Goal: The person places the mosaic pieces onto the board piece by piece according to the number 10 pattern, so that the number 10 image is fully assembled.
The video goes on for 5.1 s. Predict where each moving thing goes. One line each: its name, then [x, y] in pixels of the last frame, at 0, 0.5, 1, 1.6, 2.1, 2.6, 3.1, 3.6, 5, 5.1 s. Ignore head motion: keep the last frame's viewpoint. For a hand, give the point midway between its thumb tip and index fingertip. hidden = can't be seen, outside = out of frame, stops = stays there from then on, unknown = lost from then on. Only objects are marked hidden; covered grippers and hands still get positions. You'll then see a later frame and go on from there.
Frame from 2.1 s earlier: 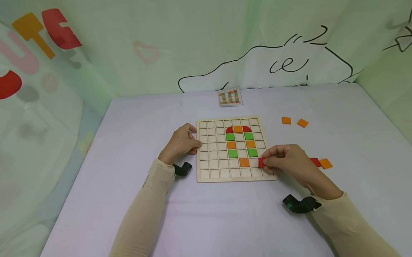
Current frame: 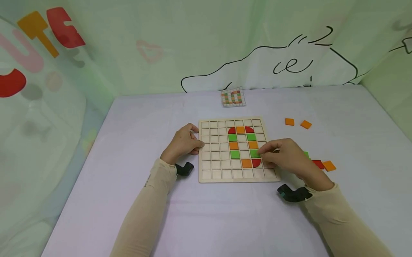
red quarter-circle tile: [318, 163] [318, 163] [315, 162] [309, 159] [300, 153] [270, 157] [246, 160] [239, 161] [237, 163] [237, 163]
right hand: [271, 155] [324, 156] [326, 164] [320, 163] [310, 153] [281, 156] [257, 158] [250, 159] [268, 151] [281, 148]

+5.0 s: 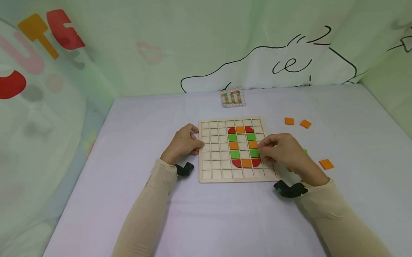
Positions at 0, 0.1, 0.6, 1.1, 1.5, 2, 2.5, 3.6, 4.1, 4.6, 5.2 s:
orange square tile: [306, 124] [306, 124] [306, 124] [302, 124] [297, 121] [250, 121] [222, 124] [205, 131] stops
right hand: [267, 151] [280, 147] [312, 135] [311, 127] [303, 120] [260, 118] [233, 122] [216, 128] [216, 128] [248, 130] [310, 153]

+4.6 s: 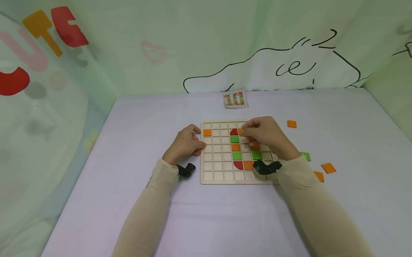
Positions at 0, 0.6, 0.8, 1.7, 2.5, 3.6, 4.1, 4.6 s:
green square tile: [306, 156] [306, 156] [305, 159] [269, 139] [224, 131] [216, 131] stops
right hand: [251, 131] [312, 156] [313, 160] [279, 135] [236, 126] [227, 128] [229, 127] [286, 120]

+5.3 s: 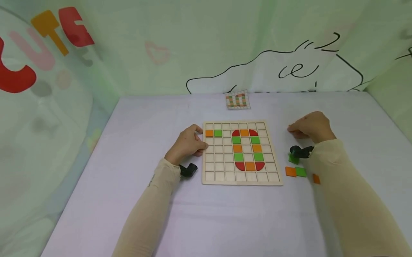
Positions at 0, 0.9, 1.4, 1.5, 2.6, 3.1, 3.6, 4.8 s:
orange square tile: hidden [268, 126] [246, 131] [243, 132] [220, 138] stops
right hand: [300, 129] [277, 122] [256, 127] [253, 127] [231, 134] [230, 135] [230, 136] [296, 144]

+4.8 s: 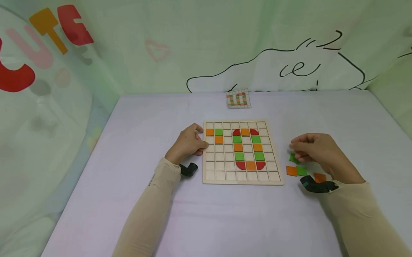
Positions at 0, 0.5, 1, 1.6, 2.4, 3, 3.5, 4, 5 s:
green square tile: [294, 158] [294, 158] [287, 154] [253, 142] [229, 142] [220, 146] stops
right hand: [297, 144] [303, 160] [294, 150] [262, 139] [240, 140] [231, 143] [230, 144] [230, 144] [288, 159]

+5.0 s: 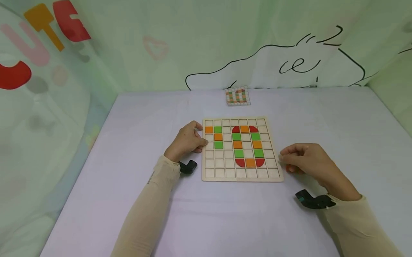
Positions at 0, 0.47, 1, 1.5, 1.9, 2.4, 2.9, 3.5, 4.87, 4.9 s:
orange square tile: [291, 168] [291, 167] [291, 168] [284, 163] [269, 157] [245, 152] [230, 149] [222, 151] [219, 154] [219, 154]
right hand: [287, 156] [298, 167] [298, 170] [292, 160] [279, 154] [256, 149] [241, 146] [233, 147] [237, 147] [239, 147]

